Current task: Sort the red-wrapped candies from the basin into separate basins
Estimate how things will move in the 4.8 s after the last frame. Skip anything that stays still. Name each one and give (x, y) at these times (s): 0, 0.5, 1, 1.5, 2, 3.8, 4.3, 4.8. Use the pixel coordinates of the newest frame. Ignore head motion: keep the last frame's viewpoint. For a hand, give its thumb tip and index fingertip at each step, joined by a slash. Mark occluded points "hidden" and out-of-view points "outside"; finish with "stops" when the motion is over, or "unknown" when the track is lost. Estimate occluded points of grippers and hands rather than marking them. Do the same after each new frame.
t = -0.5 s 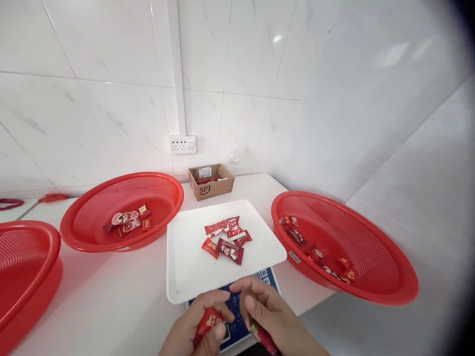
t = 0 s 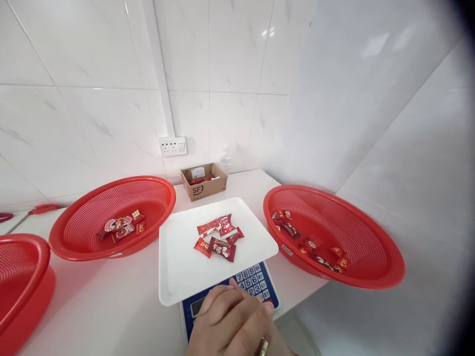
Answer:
orange-red candy with gold lettering: hidden hidden (212, 260) (221, 262) (243, 277) (262, 248) (296, 238) (324, 229)
long orange-red candy: hidden (233, 318) (249, 308) (259, 311) hidden hidden hidden hidden
crimson candy with gold end: (250, 332) (252, 333) (269, 328) (272, 325) (267, 305) (281, 272) (313, 262) (347, 240)
left hand: (254, 333)/(272, 309) (226, 296)/(232, 272) (207, 265)/(212, 250) (221, 273)/(227, 269) (239, 287)/(245, 283) unknown

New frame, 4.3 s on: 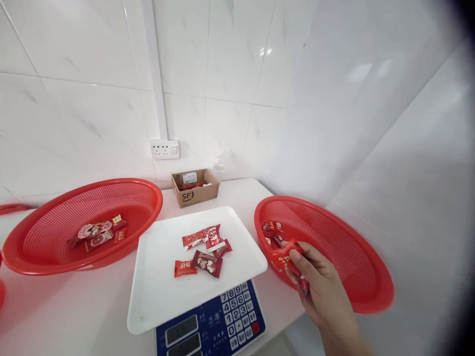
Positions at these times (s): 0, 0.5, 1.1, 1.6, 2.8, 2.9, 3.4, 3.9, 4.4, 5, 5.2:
small orange-red candy: (184, 267) (185, 265) (187, 264) hidden hidden hidden (184, 254) stops
orange-red candy with gold lettering: (286, 256) (314, 247) hidden hidden hidden hidden hidden hidden hidden hidden hidden
long orange-red candy: hidden hidden hidden hidden (301, 263) (299, 261) (241, 315) (209, 328) (190, 324) (199, 244) (199, 244)
crimson candy with gold end: (303, 285) (337, 260) (314, 269) (314, 268) (310, 269) (312, 268) (263, 323) (233, 319) (224, 311) (225, 234) (271, 235)
right hand: (288, 248)/(286, 250) (313, 243)/(309, 240) (293, 257)/(294, 247) (293, 257)/(292, 248) (293, 259)/(290, 249) (295, 261)/(290, 249) (238, 323)/(225, 283) (202, 332)/(205, 335) (196, 318)/(206, 329) (215, 234)/(215, 237) (255, 230)/(255, 228)

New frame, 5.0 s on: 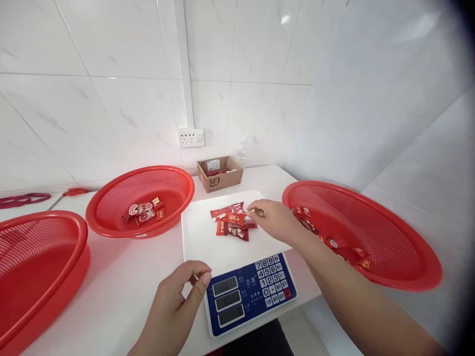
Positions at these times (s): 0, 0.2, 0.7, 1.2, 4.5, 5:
red plastic basin: (37, 274) (37, 274) (37, 274) (37, 274) (138, 184) (154, 190)
maroon candy with white lettering: (237, 232) (237, 232) (237, 232) (240, 240) (222, 239) (222, 239)
crimson candy with gold end: (259, 212) (305, 213) hidden hidden hidden hidden
left hand: (209, 273)/(210, 280) (205, 274)/(207, 280) (244, 256)/(243, 234) (253, 245)/(244, 220) (95, 199)/(95, 202) (120, 216)/(105, 216)
right hand: (250, 211)/(248, 214) (288, 208)/(287, 207) (302, 232)/(297, 219) (302, 236)/(295, 221) unknown

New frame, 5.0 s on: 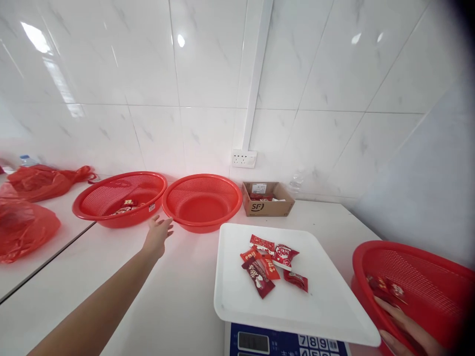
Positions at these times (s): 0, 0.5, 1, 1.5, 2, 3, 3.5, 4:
red and white patterned candy: (284, 256) (284, 256) (284, 256) (284, 256) (284, 256) (315, 263) hidden hidden
small dark red candy: (295, 281) (295, 281) (295, 281) (295, 281) (295, 281) (311, 280) hidden hidden
long orange-red candy: (269, 267) (269, 268) (257, 235) (248, 209) hidden hidden hidden hidden
left hand: (173, 216)/(162, 212) (277, 305)/(276, 252) (285, 268)/(276, 264) (262, 208)/(253, 218) unknown

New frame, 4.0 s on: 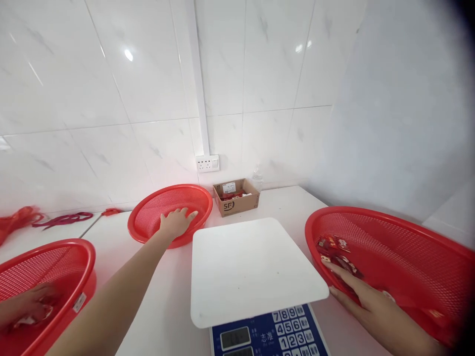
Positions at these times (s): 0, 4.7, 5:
dark red candy packet: hidden (329, 241) (312, 221)
left hand: (196, 211)/(191, 211) (184, 254)/(187, 254) (184, 254)/(186, 253)
right hand: (330, 286)/(322, 259) (327, 233)/(326, 232) (312, 225)/(305, 219)

